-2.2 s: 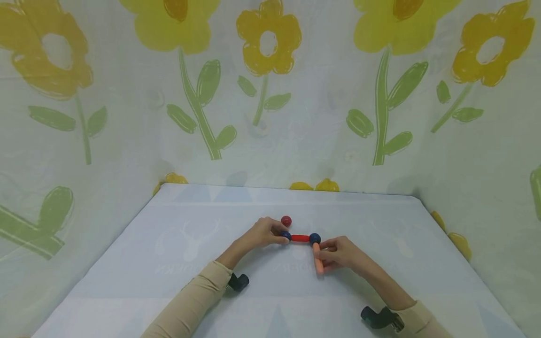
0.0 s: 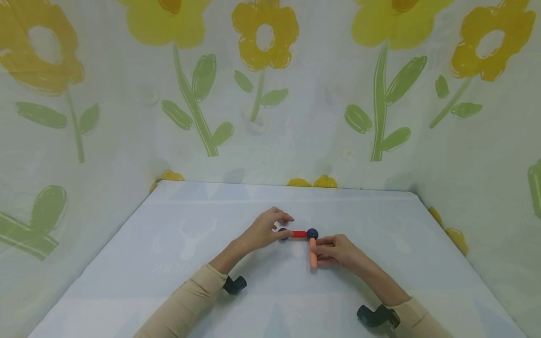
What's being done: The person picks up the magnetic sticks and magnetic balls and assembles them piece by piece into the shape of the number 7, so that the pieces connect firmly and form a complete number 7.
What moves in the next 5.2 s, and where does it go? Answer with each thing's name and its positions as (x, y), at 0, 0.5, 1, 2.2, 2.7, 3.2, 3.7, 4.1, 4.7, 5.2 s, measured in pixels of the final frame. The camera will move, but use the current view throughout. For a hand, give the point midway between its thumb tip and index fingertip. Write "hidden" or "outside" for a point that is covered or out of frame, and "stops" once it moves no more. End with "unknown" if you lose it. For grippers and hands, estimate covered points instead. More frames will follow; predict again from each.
left hand: (292, 230) (305, 251) (312, 253) stops
right hand: (312, 248) (311, 247) (311, 248) (319, 246) (331, 231) (335, 232) (337, 235) (337, 236) (336, 239) (338, 242)

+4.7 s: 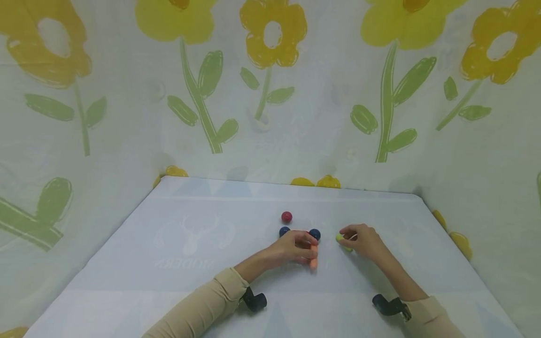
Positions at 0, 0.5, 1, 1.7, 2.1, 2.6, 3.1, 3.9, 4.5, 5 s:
yellow-green magnetic stick: (344, 242) (345, 242) (342, 241) (335, 246) (333, 251) (330, 256) (330, 261) (325, 269) (322, 276) (318, 278)
right hand: (339, 240) (340, 243) (338, 242) (331, 247) (327, 252) (325, 256) (324, 262) (322, 268) (319, 274) (315, 274)

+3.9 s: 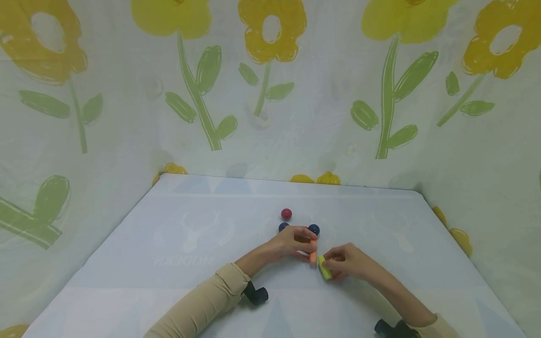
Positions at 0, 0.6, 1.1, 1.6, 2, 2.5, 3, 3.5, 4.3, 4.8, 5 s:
yellow-green magnetic stick: (325, 267) (321, 273) (318, 276) (316, 275) stops
right hand: (321, 265) (318, 271) (314, 272) (312, 271) (312, 271) (317, 256) (315, 232) (306, 218) (290, 213) stops

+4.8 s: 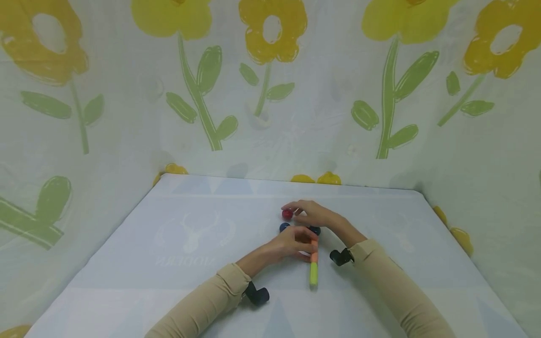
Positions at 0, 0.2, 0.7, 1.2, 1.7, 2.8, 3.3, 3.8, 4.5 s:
red magnetic ball: (287, 214) (288, 214) (292, 216) (294, 216) (300, 211) (316, 217) (319, 223) (318, 233) (316, 246)
right hand: (287, 215) (288, 216) (290, 219) (292, 219) (296, 215) (314, 222) (317, 229) (316, 237) (314, 251)

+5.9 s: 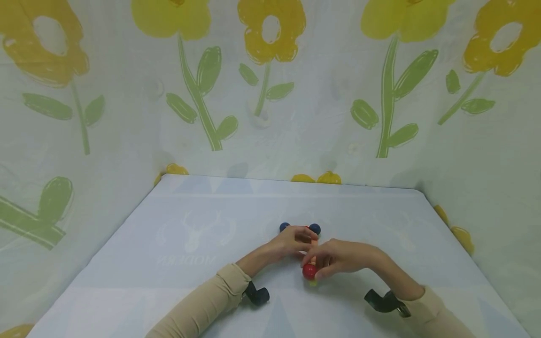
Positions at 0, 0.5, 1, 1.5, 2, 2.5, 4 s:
red magnetic ball: (309, 270) (310, 283) (312, 289) (311, 290) (310, 291) (308, 290) (307, 287)
left hand: (315, 246) (315, 246) (315, 246) (315, 246) (316, 248) (314, 250) (280, 245)
right hand: (308, 275) (309, 287) (311, 294) (311, 294) (310, 295) (307, 295) (306, 282)

